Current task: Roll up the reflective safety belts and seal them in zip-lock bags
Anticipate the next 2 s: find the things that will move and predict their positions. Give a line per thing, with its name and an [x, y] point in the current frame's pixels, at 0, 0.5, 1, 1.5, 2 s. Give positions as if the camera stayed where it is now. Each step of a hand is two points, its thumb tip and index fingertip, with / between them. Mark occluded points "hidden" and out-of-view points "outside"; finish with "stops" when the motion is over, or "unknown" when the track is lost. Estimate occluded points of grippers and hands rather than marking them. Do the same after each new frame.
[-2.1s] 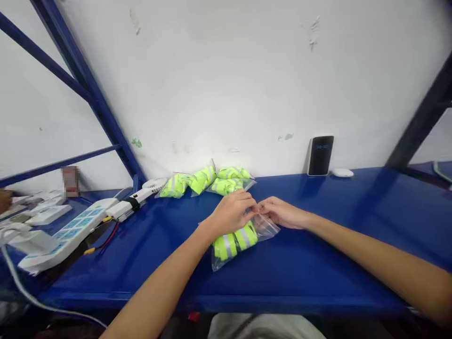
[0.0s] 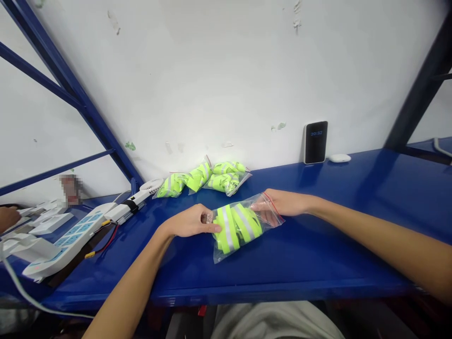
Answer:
neon yellow reflective belt: [237, 227] [239, 210] [240, 207] [272, 170] [272, 167]
clear zip-lock bag: [246, 225] [240, 209] [237, 208] [189, 208] [167, 218]
left hand: [222, 232]/[204, 230] [225, 212]/[221, 207] [224, 209]/[215, 207] [172, 210]/[168, 191] [148, 204]/[139, 190]
right hand: [249, 209]/[268, 225] [253, 220]/[249, 214] [250, 216]/[252, 206] [277, 174]/[278, 168] [279, 169]/[274, 160]

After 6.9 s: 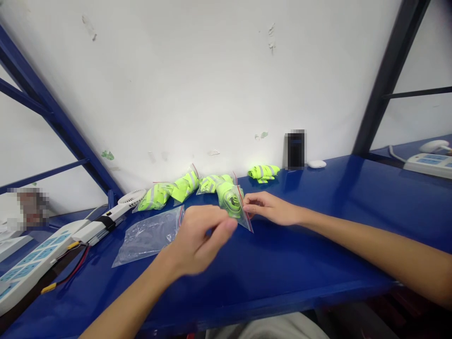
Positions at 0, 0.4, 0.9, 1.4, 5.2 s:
neon yellow reflective belt: [230, 198] [230, 195] [229, 198] [225, 203] [230, 212]
clear zip-lock bag: [234, 202] [233, 200] [231, 201] [233, 211] [237, 212]
right hand: [244, 209]/[248, 216] [240, 211]/[243, 221] [239, 212]/[245, 220] [242, 211]/[246, 224] [245, 221]/[245, 213]

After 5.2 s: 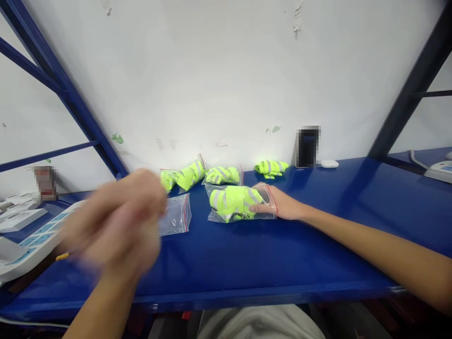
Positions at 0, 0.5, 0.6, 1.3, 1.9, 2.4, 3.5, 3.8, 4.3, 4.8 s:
neon yellow reflective belt: [235, 202] [235, 203] [236, 203] [236, 201] [240, 183] [235, 169] [331, 148] [341, 168] [345, 196] [328, 219]
clear zip-lock bag: [242, 203] [242, 203] [242, 204] [242, 205] [220, 189] [210, 177] [160, 208] [151, 221] stops
right hand: [250, 212]/[250, 205] [249, 212]/[250, 205] [249, 213]/[250, 206] [251, 211]/[249, 197] [255, 194]/[248, 185] [261, 173]/[265, 178] [315, 60]/[324, 96] [321, 80]/[328, 104] [335, 78]/[329, 98] [251, 163]/[250, 165]

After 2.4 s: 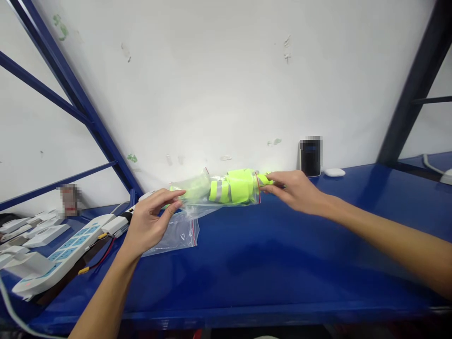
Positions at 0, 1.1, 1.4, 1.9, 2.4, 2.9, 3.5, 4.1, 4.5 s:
neon yellow reflective belt: [237, 187] [320, 169] [335, 184] [345, 209] [332, 235] stops
clear zip-lock bag: [215, 192] [170, 222] [162, 235] stops
neon yellow reflective belt: [228, 188] [228, 188] [228, 188] [228, 188] [228, 188] [228, 188] [227, 191] [227, 191] [229, 197]
clear zip-lock bag: [230, 188] [230, 188] [230, 188] [230, 188] [230, 188] [230, 188] [230, 192] [230, 193] [232, 200]
left hand: [181, 204]/[187, 194] [141, 209]/[147, 205] [147, 216]/[146, 206] [200, 238]/[201, 216] [206, 203]/[205, 200] [225, 200]/[228, 200] [224, 203]/[226, 189] [221, 199]/[225, 192] [231, 200]/[231, 199]
right hand: [263, 187]/[268, 192] [300, 91]/[315, 117] [310, 104]/[321, 122] [326, 98]/[323, 113] [254, 176]/[254, 177] [249, 189]/[245, 182] [249, 191]/[244, 191] [244, 189]/[251, 200] [240, 201]/[242, 205]

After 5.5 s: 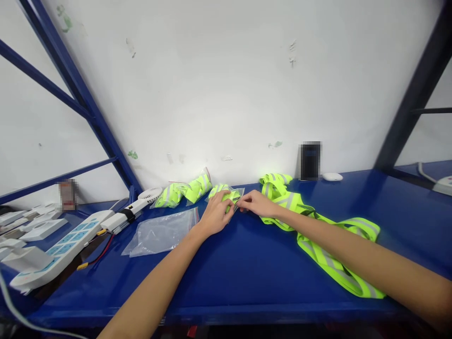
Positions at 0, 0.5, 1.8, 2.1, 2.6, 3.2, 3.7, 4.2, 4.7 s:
neon yellow reflective belt: [223, 194] [225, 192] [225, 195] [227, 203] [229, 202] [228, 200] [229, 201] [229, 201] [231, 189]
left hand: [235, 207]/[233, 211] [238, 209]/[233, 210] [232, 204]/[231, 209] [220, 199]/[217, 203] [225, 198]/[222, 205] [234, 211]/[234, 193] [233, 218]/[232, 190] [230, 213]/[232, 192] [224, 202]/[223, 179]
right hand: [239, 204]/[239, 212] [242, 205]/[239, 212] [240, 207]/[243, 211] [244, 212]/[246, 212] [240, 203]/[238, 200] [240, 207]/[239, 207] [240, 202]/[231, 194] [241, 203]/[234, 197] [243, 177]/[237, 176]

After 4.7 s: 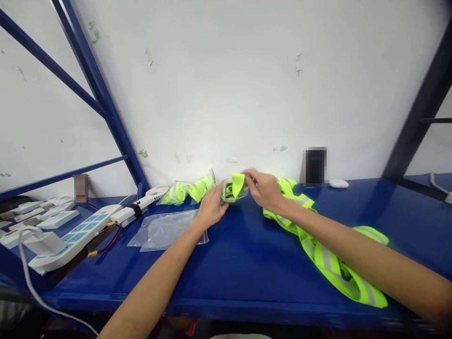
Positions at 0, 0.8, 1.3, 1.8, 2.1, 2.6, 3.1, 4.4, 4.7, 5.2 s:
neon yellow reflective belt: [235, 186] [209, 162] [246, 146] [241, 171] [241, 189] [240, 194] stops
clear zip-lock bag: [234, 192] [209, 181] [218, 251] [152, 208] [156, 218] [166, 238] stops
neon yellow reflective belt in zip-lock bag: [202, 186] [202, 186] [202, 186] [202, 186] [202, 186] [202, 186] [202, 186] [226, 191] [224, 199] [221, 200]
left hand: [227, 202]/[227, 180] [207, 184]/[211, 171] [215, 239]/[212, 227] [149, 210]/[150, 199] [153, 214]/[152, 205] [174, 256]/[184, 232] [191, 197]/[186, 188] [217, 202]/[221, 181] [222, 204]/[225, 193] [235, 210]/[225, 208]
right hand: [247, 178]/[241, 177] [229, 108]/[227, 111] [248, 52]/[231, 74] [234, 97]/[242, 82] [250, 157]/[252, 149] [228, 196]/[220, 186] [234, 203]/[232, 196] [242, 189]/[240, 192] [234, 200]/[232, 203] [233, 201]/[234, 207]

